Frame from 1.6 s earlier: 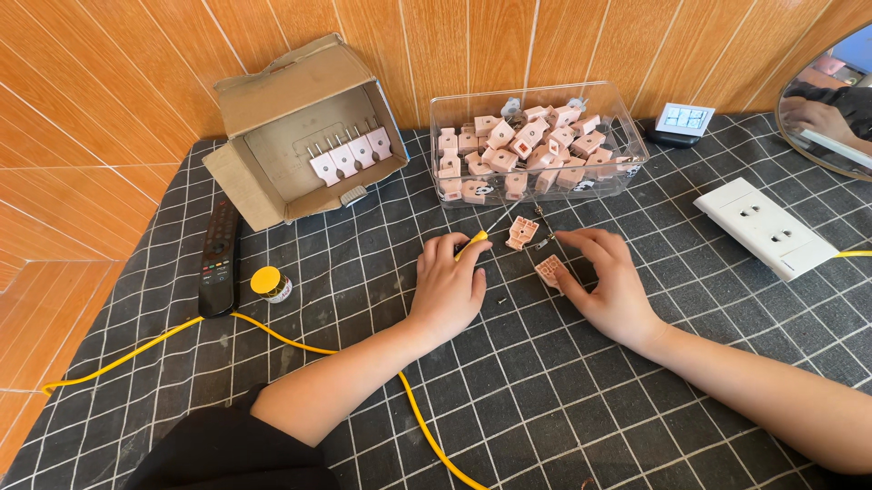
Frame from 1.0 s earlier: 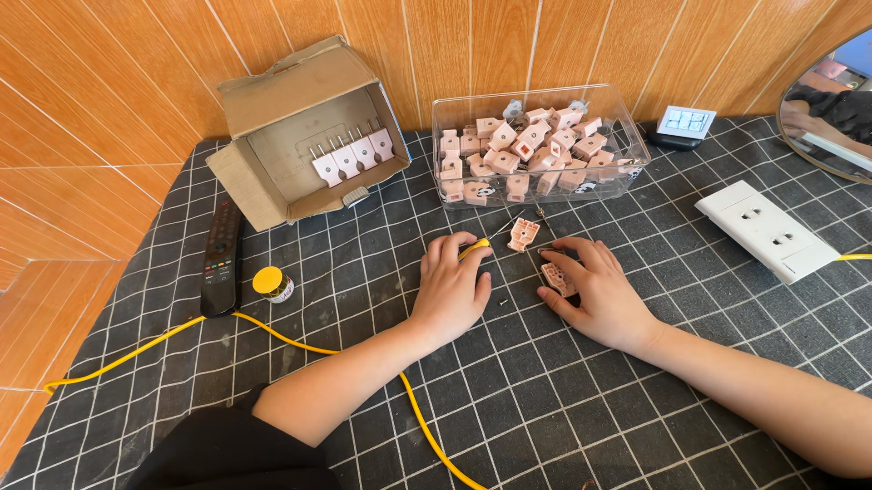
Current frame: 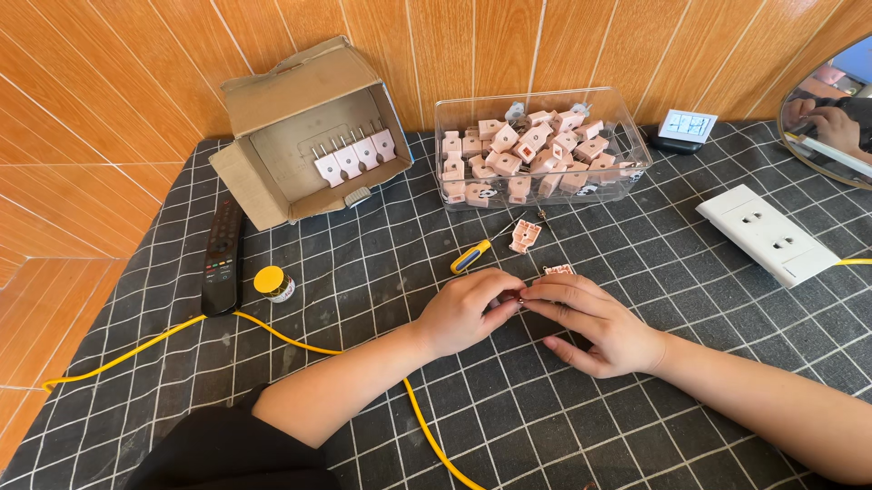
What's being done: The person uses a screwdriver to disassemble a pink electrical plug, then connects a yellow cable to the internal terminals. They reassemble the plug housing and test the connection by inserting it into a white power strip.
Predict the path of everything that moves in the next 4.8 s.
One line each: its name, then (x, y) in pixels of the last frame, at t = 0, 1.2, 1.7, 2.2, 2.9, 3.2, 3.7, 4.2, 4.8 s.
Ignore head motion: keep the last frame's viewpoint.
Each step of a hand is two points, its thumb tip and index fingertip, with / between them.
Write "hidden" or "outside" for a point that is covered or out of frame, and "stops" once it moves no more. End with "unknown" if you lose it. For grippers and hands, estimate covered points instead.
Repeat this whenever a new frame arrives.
pink plug housing half: (559, 272) (560, 278) (560, 287) (556, 289) (545, 312) stops
metal plug pin with terminal: (519, 295) (522, 282) (524, 288) (533, 296) (536, 308) stops
left hand: (513, 299)/(523, 288) (512, 288)/(522, 281) (516, 291)/(525, 288) (519, 293)/(528, 293) (520, 301)/(526, 305) (521, 306)/(526, 310) stops
right hand: (544, 339)/(524, 305) (552, 283)/(554, 259) (549, 290)/(537, 261) (542, 292)/(539, 275) (540, 325)/(524, 304) stops

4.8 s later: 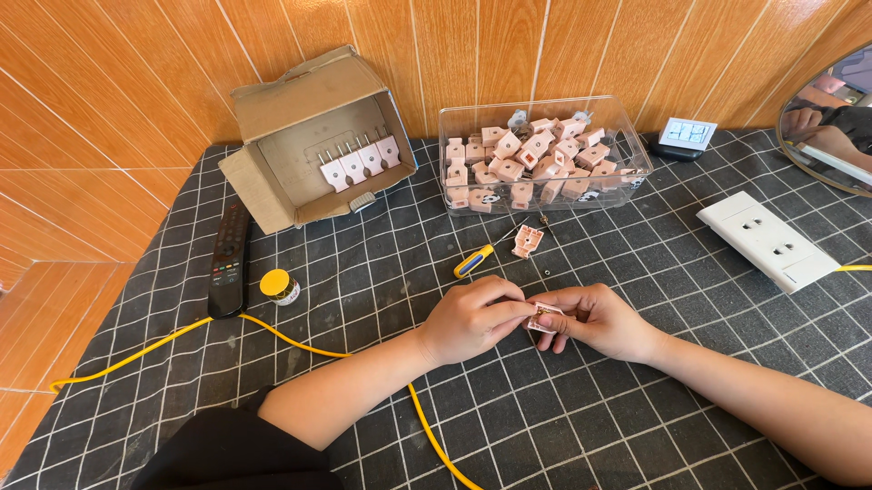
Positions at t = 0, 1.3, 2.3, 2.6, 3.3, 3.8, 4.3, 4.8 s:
pink plug housing half: (545, 318) (560, 288) (580, 261) (580, 261) (580, 261) (588, 253) (596, 250) (585, 253)
pink plug housing half: (527, 241) (527, 241) (527, 241) (527, 241) (527, 241) (527, 241) (513, 246) (500, 250)
metal plug pin with terminal: (535, 310) (546, 277) (575, 243) (575, 243) (575, 244) (589, 236) stops
left hand: (523, 308)/(526, 314) (505, 288)/(514, 281) (506, 291)/(513, 288) (507, 291)/(514, 288) (507, 291)/(514, 289) (505, 288)/(514, 276) (561, 246)/(561, 232) (516, 287)/(522, 285)
right hand: (540, 323)/(521, 306) (555, 288)/(544, 273) (582, 252)/(567, 245) (581, 250)/(567, 245) (579, 252)/(567, 245) (587, 245)/(579, 234) (594, 243)/(584, 235) (583, 246)/(572, 237)

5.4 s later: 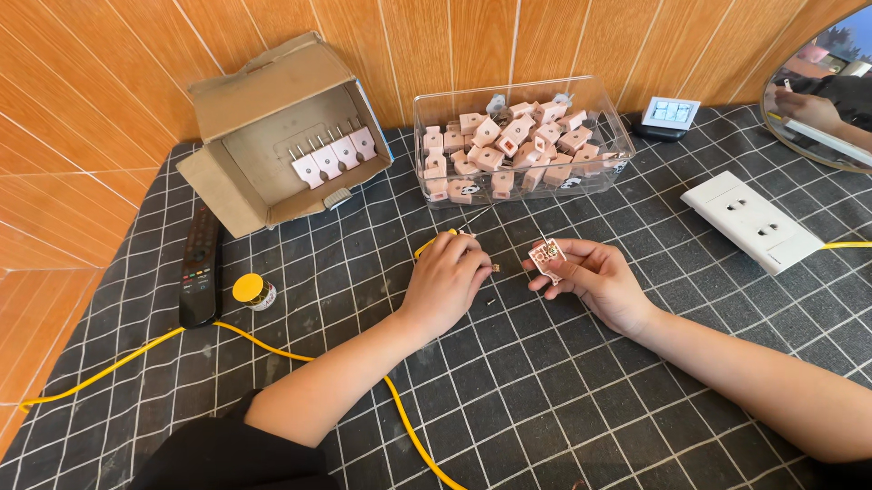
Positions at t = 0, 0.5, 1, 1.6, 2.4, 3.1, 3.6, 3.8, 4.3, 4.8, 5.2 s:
yellow-handled screwdriver: (447, 235) (446, 235) (445, 235) (482, 255) (486, 255) (483, 257) (480, 254) (480, 255) (481, 259) (483, 260) (468, 279)
pink plug housing half: (549, 259) (553, 259) (551, 256) (567, 274) stops
pink plug housing half: (467, 238) (464, 246) (461, 254) stops
metal plug pin with terminal: (545, 242) (553, 238) (557, 244) (562, 243) (566, 242) (565, 245) (563, 245) (564, 245) (564, 246) (565, 247) (550, 259)
left hand: (486, 269)/(484, 266) (480, 259)/(486, 239) (434, 248)/(446, 223) (480, 260)/(487, 247) (480, 258)/(487, 251) (486, 267)/(491, 239) (480, 255)/(484, 244) (482, 262)/(488, 239) (476, 261)/(477, 242) (484, 263)/(489, 248) (484, 264)/(478, 263)
right hand: (548, 261)/(530, 248) (553, 257)/(542, 231) (566, 242)/(556, 233) (566, 237)/(557, 237) (572, 237)/(563, 233) (571, 241)/(564, 236) (569, 241)/(562, 237) (571, 241)/(563, 237) (567, 244)/(560, 240) (569, 242)/(562, 238) (552, 261)/(548, 259)

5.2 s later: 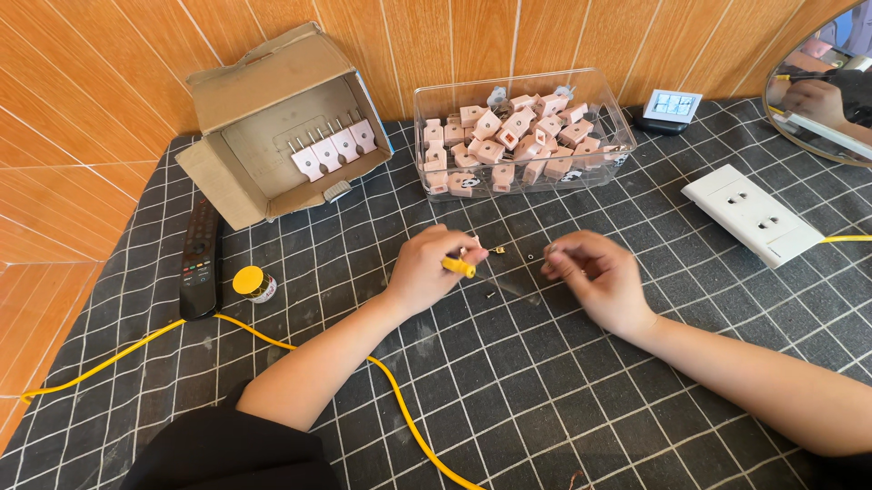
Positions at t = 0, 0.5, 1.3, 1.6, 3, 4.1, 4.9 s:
yellow-handled screwdriver: (467, 269) (476, 295) (489, 311) (497, 315) (486, 246) stops
metal plug pin with terminal: (549, 252) (562, 234) (543, 246) stops
metal plug pin with terminal: (497, 250) (496, 250) (524, 274) (528, 280) (570, 228) (561, 236) (563, 234)
left hand: (483, 257)/(478, 256) (487, 270)/(489, 264) (508, 285)/(522, 280) (511, 287)/(528, 283) (485, 250)/(493, 239) (472, 243)/(478, 240) (485, 249)/(488, 229)
right hand: (552, 253)/(547, 251) (569, 233)/(566, 231) (530, 283)/(525, 274) (528, 285)/(526, 270) (573, 220)/(562, 219) (564, 230)/(558, 226) (566, 230)/(561, 227)

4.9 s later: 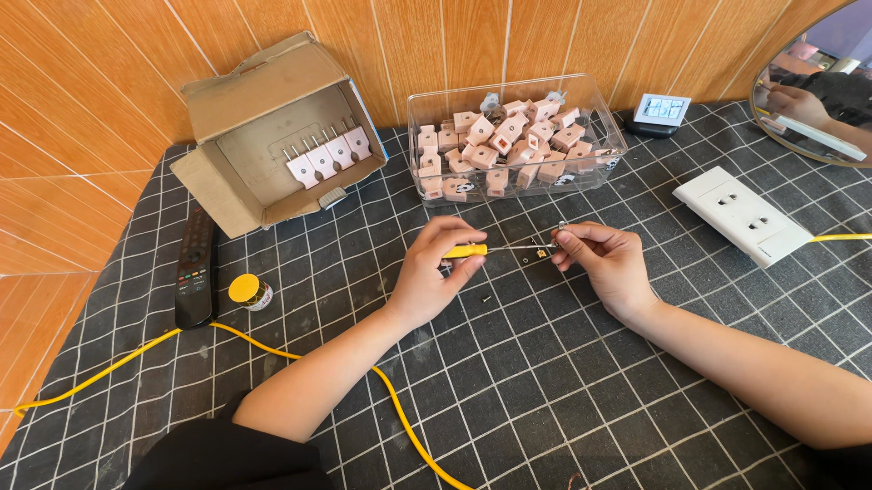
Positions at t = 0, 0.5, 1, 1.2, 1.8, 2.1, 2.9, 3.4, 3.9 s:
yellow-handled screwdriver: (478, 250) (476, 252) (435, 235) stops
metal plug pin with terminal: (557, 238) (554, 238) (553, 239) (553, 240) (558, 232) (559, 234) (551, 272) stops
yellow cable: (390, 389) (390, 389) (390, 389) (390, 389) (382, 373) (376, 338) (378, 331) stops
left hand: (480, 254)/(483, 234) (471, 240)/(477, 241) (446, 248)/(448, 228) (525, 353)/(545, 353) (540, 468)/(541, 466) (526, 312)/(539, 297) (530, 331)/(544, 313) stops
right hand: (561, 234)/(555, 231) (558, 235)/(552, 232) (553, 233)/(548, 230) (553, 234)/(549, 232) (561, 233)/(552, 230) (563, 229)/(555, 225) (551, 263)/(544, 261) (550, 262)/(544, 257) (545, 262)/(538, 256)

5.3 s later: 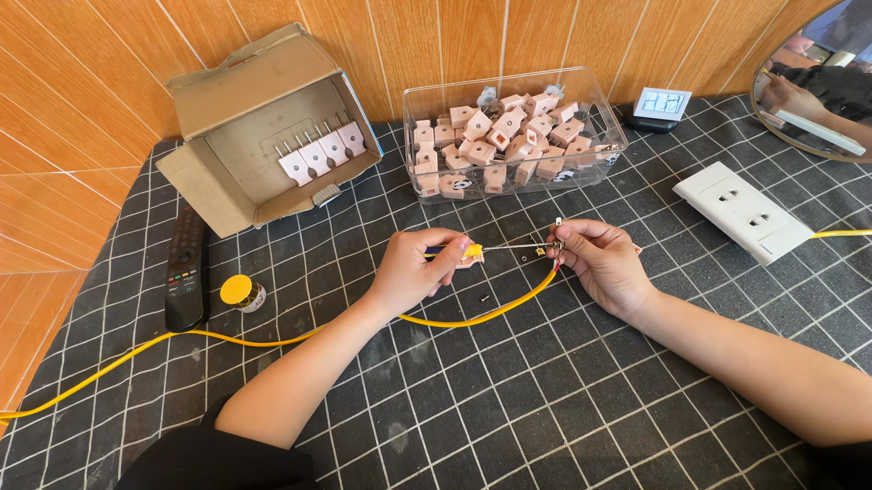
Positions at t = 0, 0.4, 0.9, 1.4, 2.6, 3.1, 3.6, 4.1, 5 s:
yellow-handled screwdriver: (474, 250) (478, 250) (484, 253) (487, 258) (497, 303) (492, 298) (498, 305) stops
metal plug pin with terminal: (538, 249) (538, 249) (538, 249) (538, 249) (538, 249) (544, 238) (551, 227) stops
metal plug pin with terminal: (559, 238) (557, 238) (558, 239) (557, 240) (526, 210) (522, 209) (530, 216) (541, 223) (542, 227)
yellow cable: (429, 323) (431, 322) (439, 322) (449, 324) (381, 312) stops
left hand: (464, 243)/(473, 247) (469, 250)/(482, 243) (482, 259)/(488, 249) (480, 268)/(493, 270) (504, 313)/(508, 298) (502, 304)/(505, 293) (503, 310)/(505, 298) (502, 316)/(506, 305) (500, 320)/(505, 308)
right hand: (558, 228)/(551, 224) (558, 229)/(550, 225) (556, 228)/(550, 226) (556, 231)/(551, 230) (566, 227)/(558, 222) (537, 259)/(535, 249) (550, 241)/(550, 219) (562, 227)/(557, 222) (558, 231)/(553, 228)

